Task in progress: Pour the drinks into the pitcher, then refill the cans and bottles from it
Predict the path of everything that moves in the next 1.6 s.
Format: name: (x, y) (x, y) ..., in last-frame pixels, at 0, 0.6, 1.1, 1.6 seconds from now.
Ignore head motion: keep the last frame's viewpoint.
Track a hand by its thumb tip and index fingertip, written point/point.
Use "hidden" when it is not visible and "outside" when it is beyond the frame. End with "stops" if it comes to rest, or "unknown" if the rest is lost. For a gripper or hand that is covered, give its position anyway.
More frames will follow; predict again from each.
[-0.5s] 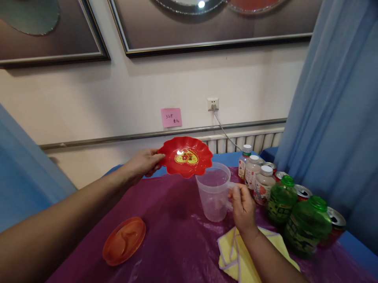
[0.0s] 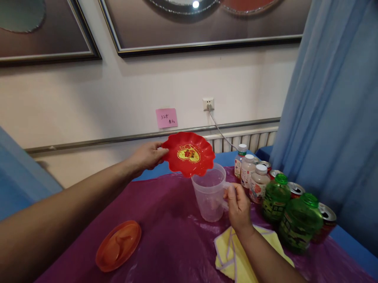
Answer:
red scalloped plate: (188, 154) (191, 152) (195, 147) (204, 156)
left hand: (170, 155)/(173, 154) (175, 150)/(180, 144) (175, 150)/(178, 138) (177, 165)/(180, 152)

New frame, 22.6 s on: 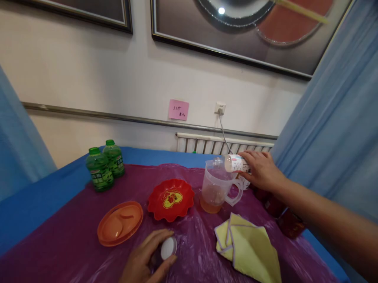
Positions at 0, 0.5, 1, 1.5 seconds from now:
wide clear bottle with peach label: (235, 164) (218, 226) (211, 235) (201, 267)
wide white bottle cap: (168, 248) (193, 215) (198, 227) (194, 256)
left hand: (171, 251)/(173, 233) (193, 226)/(192, 202) (198, 237)/(206, 216) (216, 274)/(228, 246)
right hand: (240, 169)/(238, 156) (218, 242)/(227, 214) (212, 254)/(219, 224) outside/(187, 253)

